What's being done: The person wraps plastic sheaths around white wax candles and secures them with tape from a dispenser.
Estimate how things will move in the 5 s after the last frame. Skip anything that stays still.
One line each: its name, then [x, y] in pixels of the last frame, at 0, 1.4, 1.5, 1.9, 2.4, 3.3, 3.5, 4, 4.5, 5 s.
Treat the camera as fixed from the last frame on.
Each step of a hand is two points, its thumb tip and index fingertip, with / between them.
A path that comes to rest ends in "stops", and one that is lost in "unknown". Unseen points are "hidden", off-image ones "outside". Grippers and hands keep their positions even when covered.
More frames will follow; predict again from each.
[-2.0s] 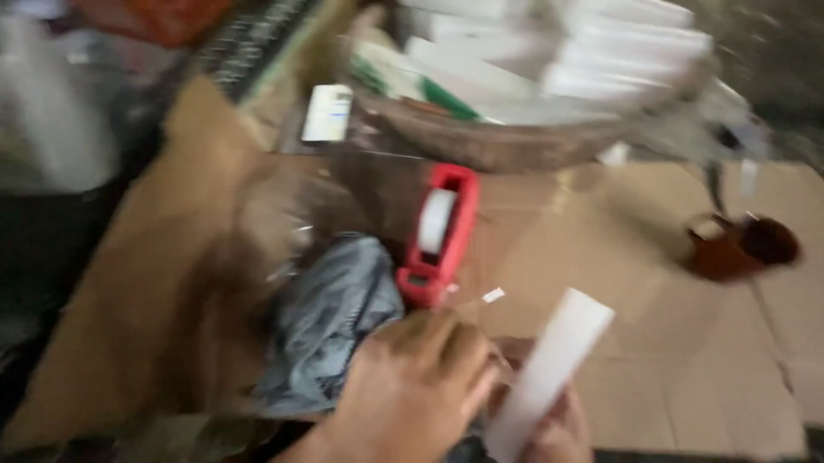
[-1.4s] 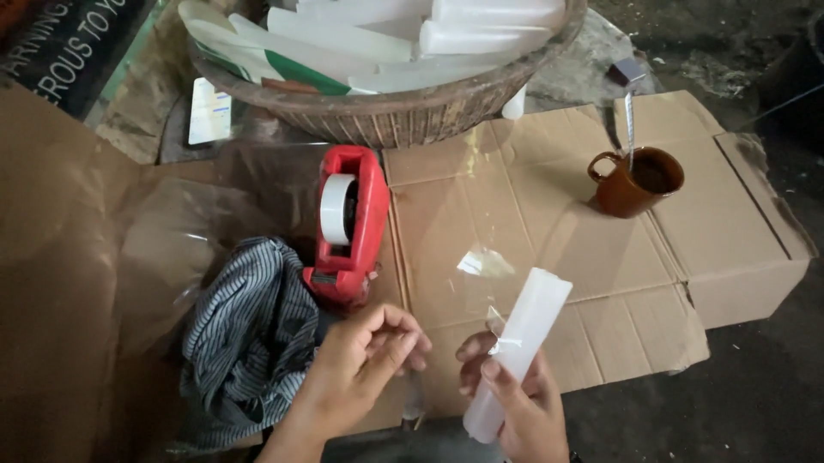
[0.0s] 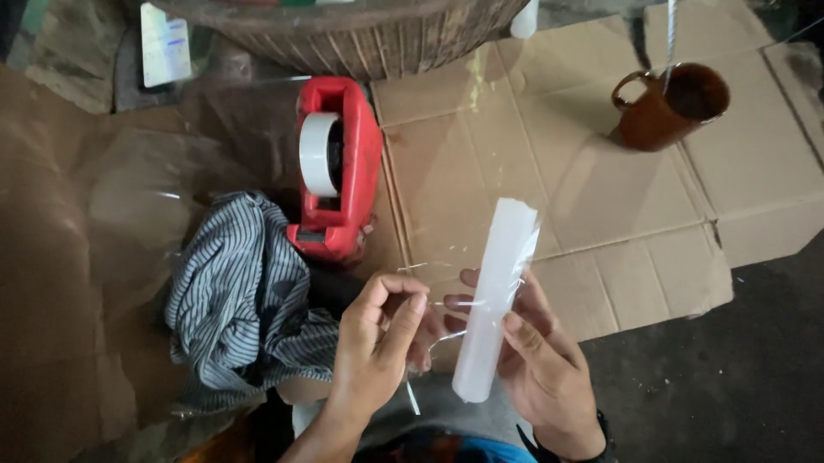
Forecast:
white wax candle: [496, 301] [493, 300] [495, 299] [499, 315] [509, 331] [468, 353] [454, 365] [453, 385] [457, 400] [460, 392]
clear plastic sheath: [461, 302] [463, 301] [463, 300] [469, 292] [495, 314] [447, 336] [418, 343] [338, 300] [454, 397] [460, 392]
left hand: [423, 299]/[424, 299] [429, 289]/[430, 289] [428, 290]/[429, 287] [367, 307]/[362, 272] [298, 213]/[288, 225] [294, 265]/[284, 267] [235, 289]/[242, 273] [446, 430]/[432, 428] [448, 373]/[427, 372] [475, 431]/[443, 346]
right hand: [506, 316]/[490, 262] [508, 317]/[492, 257] [508, 319]/[493, 255] [510, 340]/[500, 270] [530, 392]/[510, 309] [492, 395]/[460, 325] [481, 409]/[448, 327] [456, 415]/[423, 316] [449, 412]/[417, 331] [452, 405]/[460, 270]

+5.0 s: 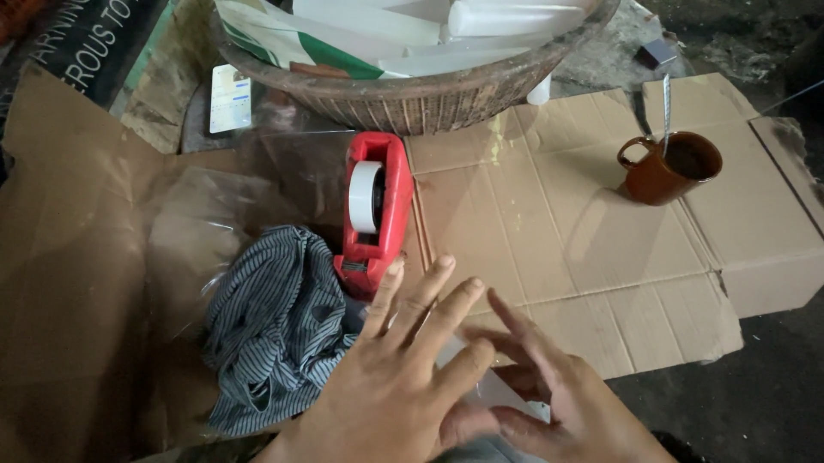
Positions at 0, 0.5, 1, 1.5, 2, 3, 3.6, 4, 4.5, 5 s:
white wax candle: [496, 392] [494, 352] [524, 340] [578, 333] [575, 335] [564, 353] [544, 348] [548, 352] [541, 363] [560, 345]
clear plastic sheath: [496, 392] [477, 350] [519, 322] [565, 306] [544, 311] [544, 327] [534, 324] [532, 342] [540, 338] [548, 312]
left hand: [513, 419]/[483, 348] [406, 397]/[384, 413] [458, 337]/[444, 280] [458, 313]/[452, 331] [512, 331]/[500, 343] [497, 298]/[499, 313] [502, 290]/[493, 311] [511, 297]/[500, 312] [517, 305]/[529, 249] [544, 332]/[521, 322]
right hand: [486, 408]/[492, 290] [513, 389]/[491, 323] [553, 385]/[541, 316] [635, 369]/[572, 304] [594, 374]/[585, 302] [583, 354]/[549, 325] [567, 346]/[538, 310] [561, 348]/[531, 321] [538, 371]/[525, 331] [573, 346]/[558, 317]

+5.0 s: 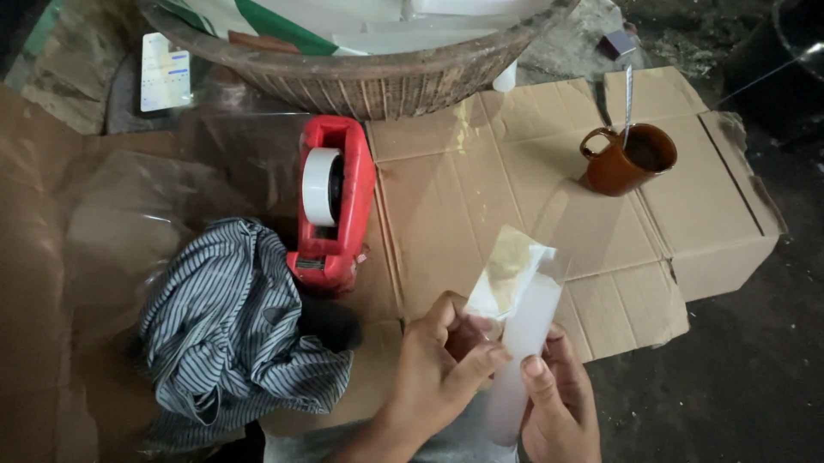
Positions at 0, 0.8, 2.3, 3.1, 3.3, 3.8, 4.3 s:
white wax candle: [523, 356] [504, 357] [505, 351] [503, 337] [511, 339] [517, 346] [515, 355]
clear plastic sheath: [511, 322] [501, 350] [508, 333] [486, 348] [491, 341] [493, 341] [501, 341]
left hand: [507, 347]/[483, 335] [501, 323]/[470, 335] [493, 334]/[466, 348] [459, 322]/[448, 339] [455, 324]/[443, 339] [462, 318]/[444, 331] [456, 309]/[459, 321]
right hand: [536, 357]/[520, 323] [529, 346]/[490, 308] [532, 335]/[486, 308] [526, 337]/[513, 297] [526, 341]/[517, 301] [542, 341]/[505, 294] [529, 350]/[501, 316]

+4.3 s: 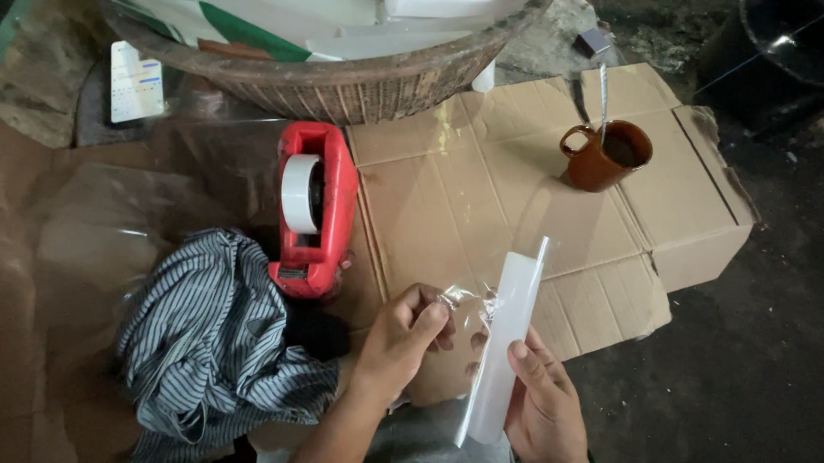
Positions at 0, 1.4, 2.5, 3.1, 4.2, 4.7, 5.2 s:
white wax candle: [503, 347] [475, 349] [486, 335] [484, 340] [499, 332] [458, 336] [427, 337]
clear plastic sheath: [489, 334] [477, 333] [487, 322] [485, 326] [500, 317] [456, 321] [425, 322]
left hand: [444, 305]/[447, 317] [454, 308]/[445, 321] [470, 329]/[443, 351] [472, 350]/[450, 359] [269, 259]/[267, 279] [255, 305]/[258, 301] [417, 371]/[391, 373]
right hand: [517, 342]/[489, 310] [500, 346]/[485, 327] [508, 345]/[486, 311] [476, 372]/[472, 321] [500, 354]/[484, 336] [466, 346]/[439, 332] [429, 360]/[439, 315]

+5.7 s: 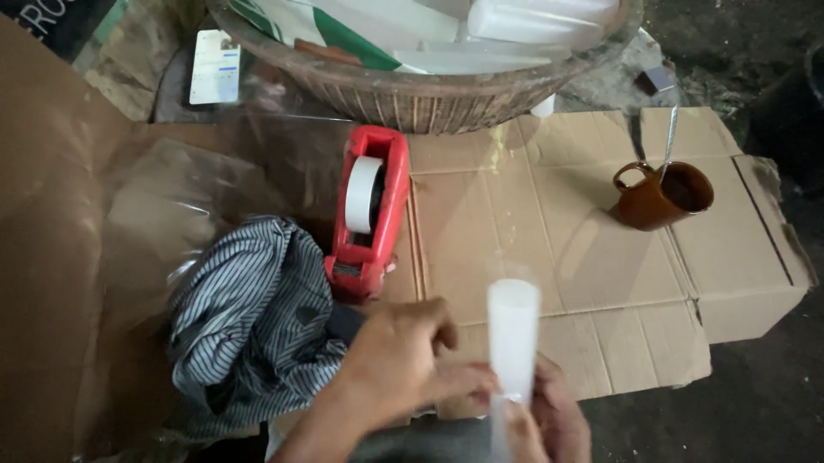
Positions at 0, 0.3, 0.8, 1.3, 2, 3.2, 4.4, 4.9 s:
white wax candle: [512, 367] [524, 366] [529, 375] [522, 372] [502, 373] [471, 369] [479, 377] [554, 359]
clear plastic sheath: [512, 354] [524, 350] [528, 357] [521, 358] [502, 357] [468, 355] [476, 361] [556, 344]
left hand: [495, 384]/[447, 349] [479, 371]/[467, 339] [498, 369]/[505, 369] [442, 337]/[439, 299] [338, 245]/[327, 221] [457, 354]/[427, 364] [431, 348]/[481, 311] [345, 241]/[317, 234]
right hand: [509, 401]/[510, 351] [545, 393]/[504, 339] [563, 398]/[514, 349] [535, 396]/[513, 358] [517, 403]/[489, 370] [467, 401]/[483, 348] [486, 417]/[495, 359] [550, 388]/[541, 358]

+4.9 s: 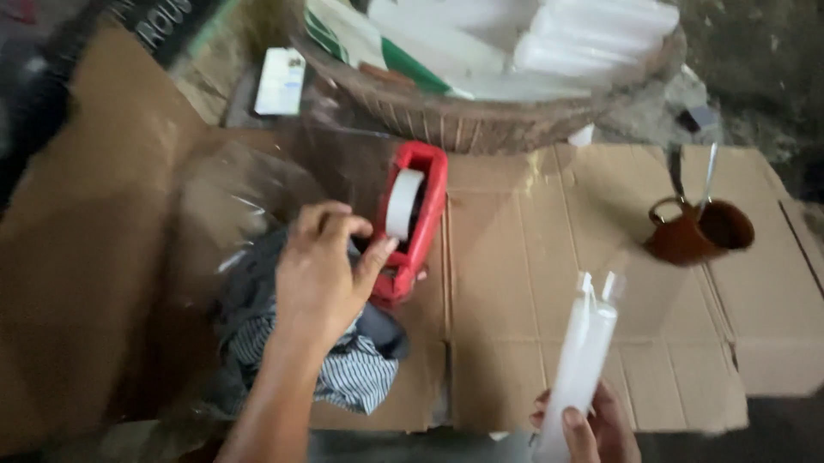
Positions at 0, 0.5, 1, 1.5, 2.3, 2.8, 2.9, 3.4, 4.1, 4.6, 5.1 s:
white wax candle: [577, 382] [586, 376] [555, 362] [549, 363] [545, 359] [590, 352] [584, 346] [575, 349] [574, 358] [579, 370] [558, 337]
clear plastic sheath: [581, 368] [591, 362] [557, 352] [552, 349] [547, 345] [595, 335] [589, 331] [579, 333] [579, 344] [589, 357] [568, 328]
left hand: [389, 244]/[364, 235] [385, 275]/[376, 290] [336, 289]/[342, 273] [516, 439]/[489, 426] [534, 425]/[494, 411] [491, 417]/[489, 382] [540, 434]/[514, 411] [533, 412]/[511, 405] [526, 397]/[515, 402] [507, 395]/[501, 399] [483, 342]/[484, 331]
right hand: [571, 409]/[564, 381] [584, 402]/[578, 370] [579, 373]/[537, 334] [572, 381]/[524, 365] [559, 430]/[558, 345] [583, 434]/[602, 354] [578, 427]/[596, 346] [569, 417]/[556, 348] [583, 395]/[542, 346] [628, 343]/[579, 298] [556, 346]/[558, 312]

